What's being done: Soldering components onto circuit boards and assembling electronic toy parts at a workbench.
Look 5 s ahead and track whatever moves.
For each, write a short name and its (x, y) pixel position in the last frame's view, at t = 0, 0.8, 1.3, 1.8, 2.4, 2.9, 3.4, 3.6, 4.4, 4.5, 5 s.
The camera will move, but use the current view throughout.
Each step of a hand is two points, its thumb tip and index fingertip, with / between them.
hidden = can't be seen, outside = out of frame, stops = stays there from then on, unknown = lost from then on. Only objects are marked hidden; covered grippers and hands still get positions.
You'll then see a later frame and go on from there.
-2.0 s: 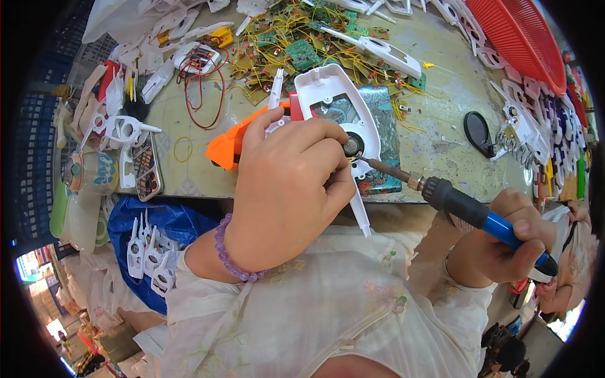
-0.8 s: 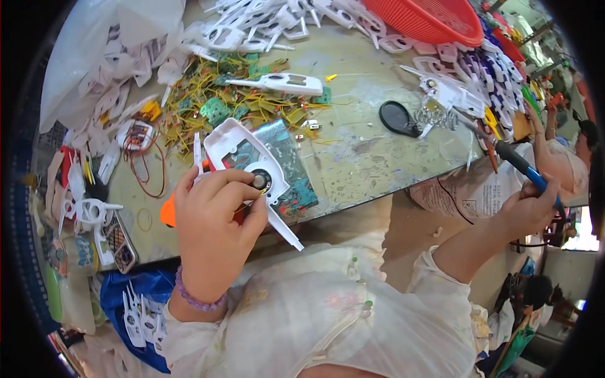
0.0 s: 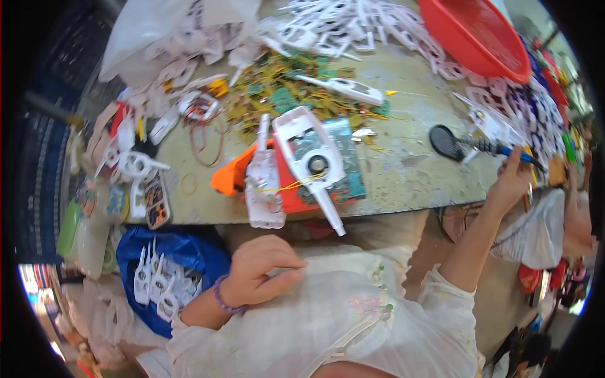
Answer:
blue and black soldering iron: (501, 149) (487, 148) stops
white toy shell assembly with speaker and wired board: (308, 159) (272, 172) (169, 246) (152, 282) (169, 281) (167, 292) (167, 292) (167, 292) (167, 292) (167, 292) hidden
blue bag of toy shells: (170, 276) (170, 276) (170, 276) (170, 276) (166, 285) (159, 289) (169, 297) (162, 298) (147, 283) (138, 289) (123, 279)
left hand: (293, 271)/(295, 263) (264, 203)/(289, 214) (200, 269)/(211, 264) (170, 304)/(183, 309) (199, 286)/(177, 262) (160, 261)/(150, 252) (126, 291)/(121, 300) (115, 293)/(108, 299) (163, 253)/(160, 249) (182, 273)/(177, 261) (197, 281)/(185, 266)
right hand: (516, 149)/(512, 153) (315, 238)/(295, 227) (233, 288)/(210, 290) (195, 298)/(182, 297) (184, 239)/(193, 237) (196, 254)/(191, 252) (203, 267)/(179, 251) (198, 252)/(175, 230) (197, 257)/(174, 240) (201, 265)/(175, 249) (233, 283)/(210, 275)

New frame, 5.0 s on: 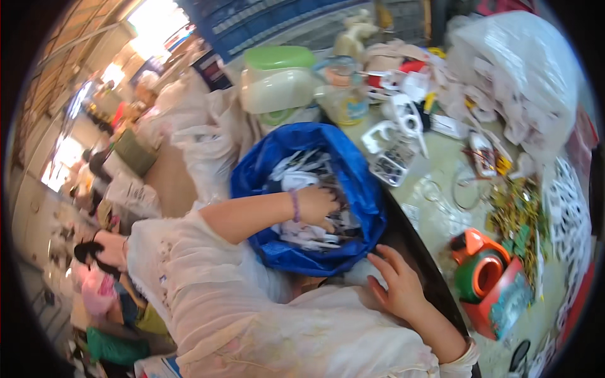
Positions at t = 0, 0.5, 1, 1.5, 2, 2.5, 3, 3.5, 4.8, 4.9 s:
white toy back shell with battery compartment: (449, 126) (449, 126) (454, 126) (505, 263) (513, 281) stops
green circuit board with yellow wires: hidden hidden hidden hidden hidden (532, 232) (538, 273) (532, 283) (512, 289) (512, 289)
left hand: (328, 231)/(331, 209) (439, 137)/(442, 127) (445, 142)/(442, 117) (480, 276)/(480, 243) (519, 230)/(516, 219) (529, 227)/(535, 220) (522, 258)/(534, 261) (510, 275)/(522, 283) (497, 262)/(509, 268) (495, 261)/(506, 268)
right hand: (372, 279)/(371, 257) (450, 332)/(455, 324) (465, 342)/(473, 338) (520, 301)/(529, 288) (535, 279)/(545, 268) (535, 306)/(542, 300) (535, 297)/(551, 282) (508, 297)/(542, 270) (490, 327)/(507, 318) (473, 330)/(486, 319)

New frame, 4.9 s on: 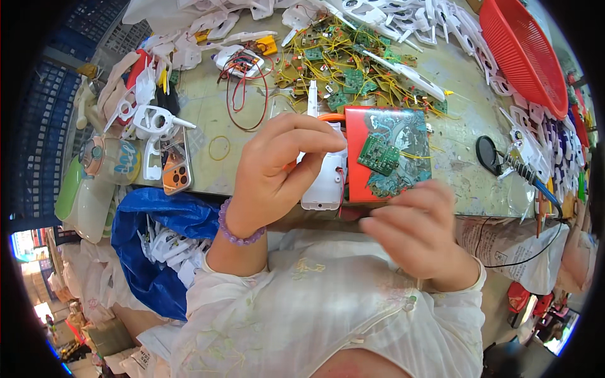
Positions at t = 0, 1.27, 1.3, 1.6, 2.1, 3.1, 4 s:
blue and black soldering iron: (527, 174) (527, 174) (527, 174) (527, 174) (527, 174) (547, 198) (447, 241)
green circuit board with yellow wires: (379, 154) (380, 151) (380, 154) (399, 154) (400, 152) (395, 153) (394, 155)
left hand: (319, 151)/(337, 145) (353, 175)/(357, 168) (353, 174)/(356, 167) (363, 173)/(362, 167) (365, 181)/(366, 172) (368, 176)/(373, 169) (363, 175)/(369, 171)
right hand: (384, 229)/(379, 216) (378, 167)/(390, 148) (379, 167)/(388, 147) (402, 169)/(393, 135) (394, 186)/(394, 176) (559, 212)/(553, 216) (461, 292)/(463, 268)

